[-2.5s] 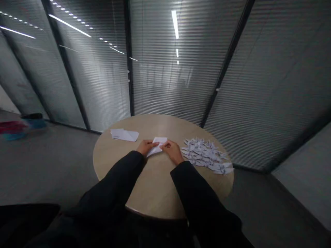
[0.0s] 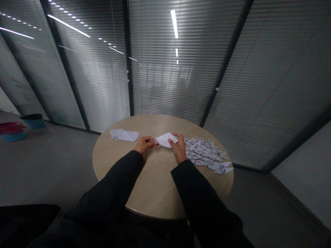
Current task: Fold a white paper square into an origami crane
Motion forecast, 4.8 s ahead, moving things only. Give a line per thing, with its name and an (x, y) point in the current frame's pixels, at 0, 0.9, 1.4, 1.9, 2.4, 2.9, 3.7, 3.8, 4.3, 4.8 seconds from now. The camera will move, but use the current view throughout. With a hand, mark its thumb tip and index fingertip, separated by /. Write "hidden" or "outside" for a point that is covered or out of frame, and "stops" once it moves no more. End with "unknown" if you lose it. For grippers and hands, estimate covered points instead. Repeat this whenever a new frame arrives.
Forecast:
folded white paper square: (165, 141) (168, 139) (168, 139) (167, 139) (165, 140) (160, 142) (159, 147) (159, 147) (160, 150) (159, 152)
right hand: (169, 139)/(173, 134) (172, 138)/(176, 134) (172, 138)/(176, 133) (171, 138)/(176, 133) (168, 139)/(173, 134) (161, 145)/(164, 139) (158, 151)/(157, 148) (158, 152)/(157, 148) (157, 150)/(157, 150) (156, 151)/(157, 151)

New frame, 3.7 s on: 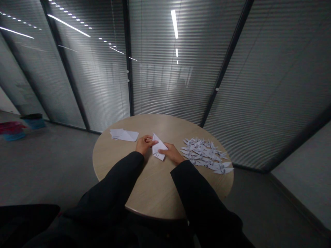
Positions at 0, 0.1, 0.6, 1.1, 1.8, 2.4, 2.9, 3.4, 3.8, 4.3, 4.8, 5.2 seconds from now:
folded white paper square: (159, 147) (159, 147) (160, 150) (159, 151) (158, 153) (160, 155) (160, 155) (160, 156) (160, 156) (159, 156) (159, 157) (157, 156)
left hand: (159, 142)/(153, 140) (159, 143)/(154, 140) (161, 143)/(158, 141) (157, 138)/(160, 139) (156, 137)/(157, 141) (156, 137)/(160, 140) (157, 138)/(159, 141) (156, 137)/(157, 142) (158, 139)/(159, 143) (156, 139)/(156, 143) (156, 138)/(153, 147) (155, 138)/(153, 144)
right hand: (158, 151)/(157, 148) (158, 152)/(157, 148) (157, 150)/(157, 150) (156, 151)/(157, 151) (154, 153)/(156, 153) (156, 148)/(156, 150) (155, 149)/(157, 152) (155, 150)/(155, 152) (155, 149)/(157, 151) (154, 150)/(155, 152) (154, 152)/(156, 153) (153, 154)/(153, 155)

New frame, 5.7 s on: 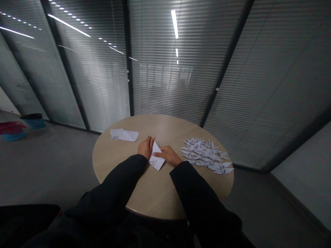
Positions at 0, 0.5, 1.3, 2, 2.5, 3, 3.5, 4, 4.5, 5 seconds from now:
folded white paper square: (157, 156) (157, 156) (159, 152) (161, 149) (160, 149) (160, 149) (160, 150) (158, 153) (158, 153) (159, 158)
left hand: (154, 139)/(154, 144) (155, 139)/(154, 143) (157, 141)/(157, 144) (158, 141)/(156, 145) (158, 141)/(157, 144) (157, 141)/(157, 144) (158, 142)/(157, 145) (158, 142)/(157, 145) (158, 142)/(158, 145) (161, 144)/(158, 147)
right hand: (153, 155)/(154, 156) (153, 155)/(153, 155) (155, 149)/(155, 150) (158, 146)/(158, 146) (158, 146)/(158, 146) (158, 146)/(157, 146) (158, 147)/(158, 147) (156, 149)/(156, 150) (160, 144)/(160, 145) (159, 148)/(160, 150)

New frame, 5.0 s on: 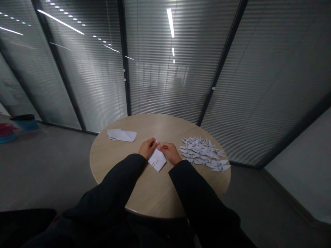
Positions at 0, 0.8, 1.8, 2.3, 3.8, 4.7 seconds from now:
folded white paper square: (158, 158) (159, 159) (155, 153) (153, 152) (156, 149) (164, 150)
left hand: (159, 143)/(157, 146) (160, 144)/(159, 146) (157, 141)/(154, 143) (152, 136)/(152, 141) (155, 140)/(154, 145) (162, 146)/(159, 150)
right hand: (157, 148)/(158, 149) (159, 147)/(159, 151) (156, 145)/(159, 153) (156, 147)/(159, 154) (161, 142)/(160, 146) (168, 138)/(167, 142)

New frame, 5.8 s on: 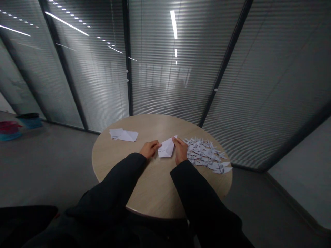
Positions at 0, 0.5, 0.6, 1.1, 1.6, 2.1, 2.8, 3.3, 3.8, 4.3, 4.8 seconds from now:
folded white paper square: (167, 148) (167, 148) (167, 148) (166, 147) (163, 148) (159, 150) stops
left hand: (162, 144)/(157, 150) (162, 145)/(157, 151) (162, 145)/(157, 152) (161, 150)/(164, 140) (159, 146)/(163, 141) (159, 142)/(158, 146) (160, 143)/(157, 148) stops
right hand: (173, 137)/(173, 143) (173, 137)/(172, 142) (173, 137)/(172, 142) (173, 137)/(172, 141) (170, 138)/(169, 142) (163, 143)/(164, 142) (165, 146)/(165, 142) (166, 147)/(165, 141) (166, 146)/(165, 141) (165, 142)/(165, 141) (165, 141)/(165, 141)

